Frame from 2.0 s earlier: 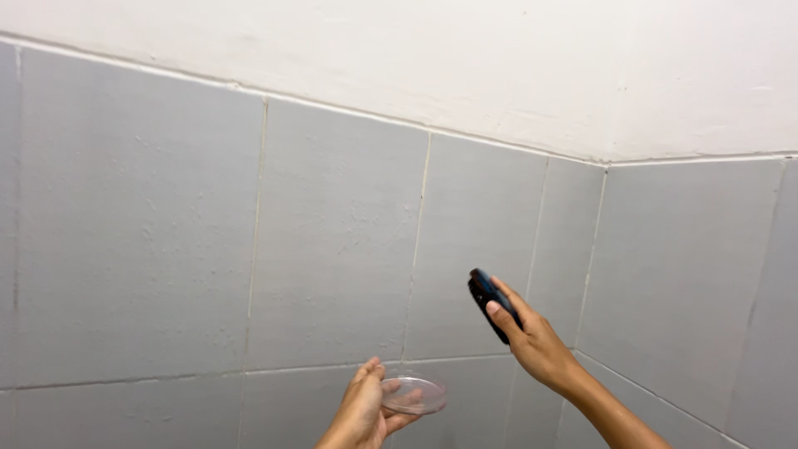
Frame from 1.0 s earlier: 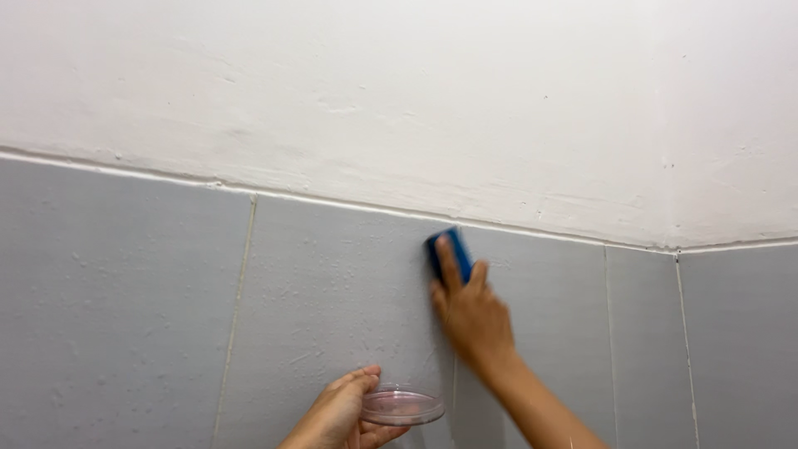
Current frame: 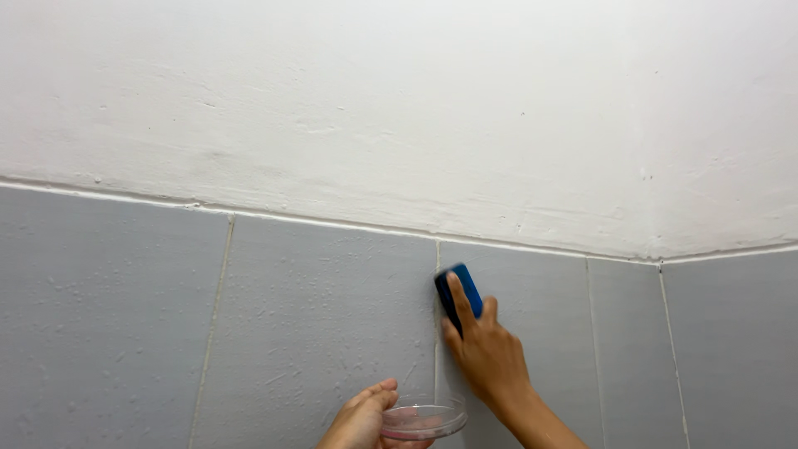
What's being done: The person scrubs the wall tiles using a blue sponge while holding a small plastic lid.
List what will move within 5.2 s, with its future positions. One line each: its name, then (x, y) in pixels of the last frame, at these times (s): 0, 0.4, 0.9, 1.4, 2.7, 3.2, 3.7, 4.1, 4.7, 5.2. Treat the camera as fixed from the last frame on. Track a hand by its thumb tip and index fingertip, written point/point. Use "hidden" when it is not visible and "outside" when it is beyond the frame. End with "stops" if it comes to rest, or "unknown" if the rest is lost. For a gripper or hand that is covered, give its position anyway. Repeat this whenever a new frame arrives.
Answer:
blue and black scrubbing sponge: (459, 296) (514, 267) (556, 275) (549, 271) (604, 380) (597, 359) (576, 348) (496, 352) (579, 385) (568, 387)
clear round plastic lid: (423, 418) (443, 391) (455, 367) (453, 375) (435, 421) (427, 426) (424, 432) (404, 438) outside outside
left hand: (386, 395)/(394, 385) (409, 373)/(414, 364) (420, 355)/(425, 353) (422, 352)/(425, 349) (405, 399)/(406, 394) (398, 406)/(400, 399) (393, 407)/(397, 397) (369, 415)/(374, 405) (361, 444)/(362, 428) outside/(377, 441)
right hand: (449, 323)/(459, 276) (495, 286)/(517, 245) (537, 290)/(563, 254) (529, 286)/(555, 246) (579, 390)/(611, 354) (571, 365)/(602, 329) (551, 358)/(578, 320) (483, 369)/(499, 320) (548, 397)/(574, 353) (543, 399)/(576, 360)

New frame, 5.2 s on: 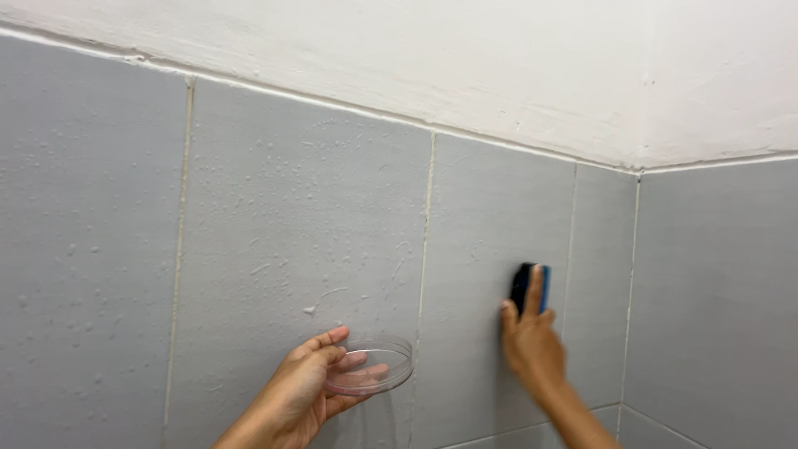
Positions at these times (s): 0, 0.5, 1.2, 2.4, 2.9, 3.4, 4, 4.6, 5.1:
blue and black scrubbing sponge: (530, 293) (503, 342) (485, 364) (512, 418) (540, 378) (540, 361) (559, 328) (566, 314) (566, 376)
clear round plastic lid: (368, 365) (377, 375) (344, 413) (429, 422) (459, 405) (453, 399) (434, 407) (464, 390) (504, 413)
left hand: (338, 349)/(342, 334) (349, 360)/(347, 344) (311, 395)/(315, 379) (395, 392)/(405, 391) (427, 377)/(431, 375) (421, 375)/(421, 370) (398, 390)/(406, 381) (428, 374)/(434, 368) (472, 386)/(470, 377)
right hand: (505, 303)/(542, 270) (480, 362)/(509, 320) (456, 380)/(495, 341) (491, 430)/(518, 391) (515, 392)/(547, 357) (520, 374)/(550, 339) (539, 334)/(576, 308) (541, 323)/(579, 302) (560, 387)/(554, 357)

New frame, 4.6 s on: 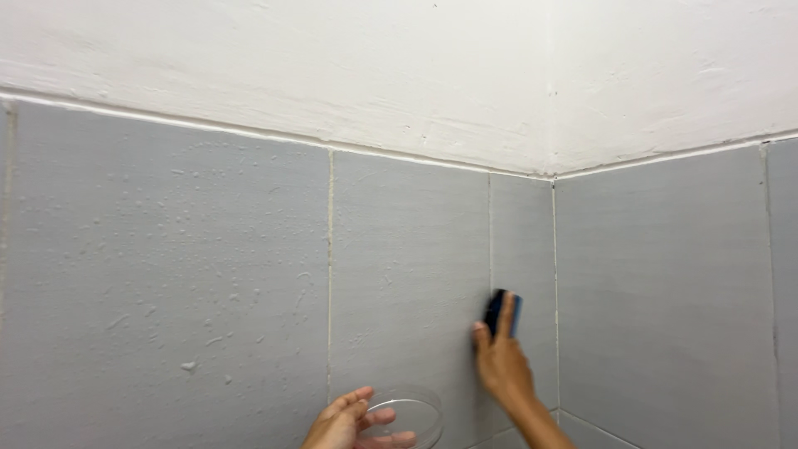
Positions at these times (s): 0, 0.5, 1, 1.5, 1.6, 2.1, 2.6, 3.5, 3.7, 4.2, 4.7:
blue and black scrubbing sponge: (503, 317) (506, 387) (502, 379) (505, 239) (524, 230) (527, 209) (532, 202) (546, 199) (550, 240) (554, 264) (551, 330)
clear round plastic lid: (400, 418) (445, 438) (461, 436) (449, 309) (448, 285) (449, 299) (457, 275) (457, 270) (459, 269) (469, 313) (470, 347)
left hand: (358, 406)/(366, 397) (408, 412)/(408, 401) (421, 416)/(424, 411) (429, 281)/(441, 296) (420, 264)/(434, 271) (430, 275)/(444, 287) (437, 250)/(451, 256) (441, 243)/(451, 254) (438, 244)/(449, 252) (454, 287)/(465, 289) (452, 324)/(461, 321)
right hand: (478, 330)/(514, 302) (500, 401)/(493, 366) (501, 376)/(492, 361) (487, 248)/(519, 224) (500, 228)/(535, 211) (507, 207)/(539, 187) (519, 203)/(549, 182) (533, 207)/(567, 184) (534, 247)/(570, 217) (537, 270)/(573, 245) (541, 334)/(574, 306)

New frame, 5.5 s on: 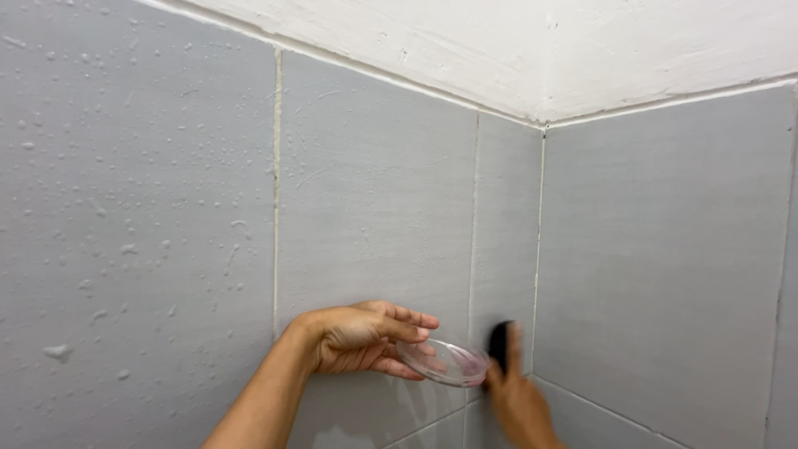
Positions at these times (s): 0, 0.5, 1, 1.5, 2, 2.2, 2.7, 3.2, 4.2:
blue and black scrubbing sponge: (503, 350) (524, 303) (528, 277) (532, 252) (511, 253) (501, 378) (501, 414) outside outside
clear round plastic lid: (443, 362) (449, 360) (453, 354) (458, 359) (452, 361) (457, 365) outside outside outside
left hand: (424, 332)/(433, 325) (430, 331)/(438, 324) (436, 325)/(440, 318) (441, 328)/(447, 323) (436, 334)/(444, 326) (439, 342)/(450, 328) (389, 435)/(400, 407) outside outside
right hand: (489, 363)/(524, 326) (510, 308)/(545, 279) (513, 277)/(550, 250) (514, 241)/(554, 214) (494, 256)/(534, 224) (475, 368)/(513, 324) (491, 424)/(486, 381) outside outside

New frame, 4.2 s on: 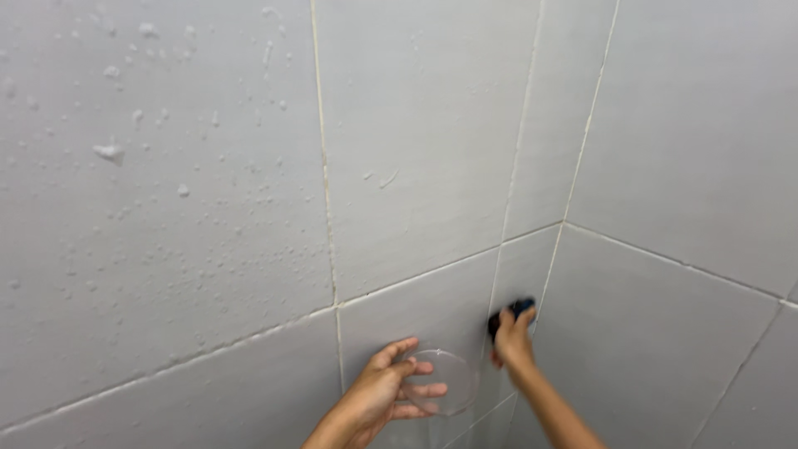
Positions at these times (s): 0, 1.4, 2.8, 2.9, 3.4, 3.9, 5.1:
blue and black scrubbing sponge: (511, 318) (521, 318) (512, 337) (508, 375) (491, 383) (476, 410) outside
clear round plastic lid: (439, 382) (455, 368) (449, 442) outside outside outside outside
left hand: (409, 361)/(410, 342) (426, 356)/(418, 333) (418, 431)/(412, 399) (419, 438)/(412, 406) outside outside outside
right hand: (506, 309)/(540, 306) (509, 308)/(550, 290) (504, 345)/(543, 324) (500, 369)/(537, 356) (478, 390)/(520, 369) (461, 413)/(506, 391) (458, 438)/(495, 426)

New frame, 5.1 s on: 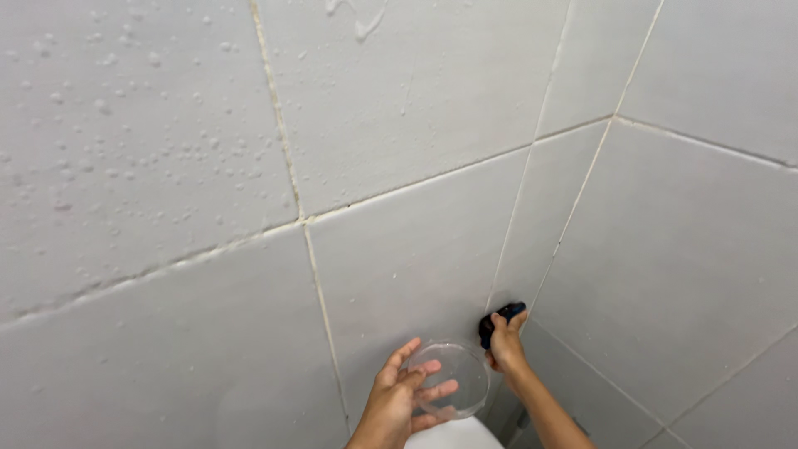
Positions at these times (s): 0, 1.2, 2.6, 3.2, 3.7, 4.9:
blue and black scrubbing sponge: (501, 323) (562, 236) (504, 296) outside outside (431, 205)
clear round plastic lid: (448, 380) (458, 377) (377, 435) outside outside outside
left hand: (417, 370)/(415, 344) (425, 372)/(421, 345) outside/(305, 406) outside/(303, 448) outside outside/(205, 414)
right hand: (499, 308)/(536, 299) (543, 242)/(602, 224) (497, 326)/(489, 259) outside outside (377, 239)/(481, 181)

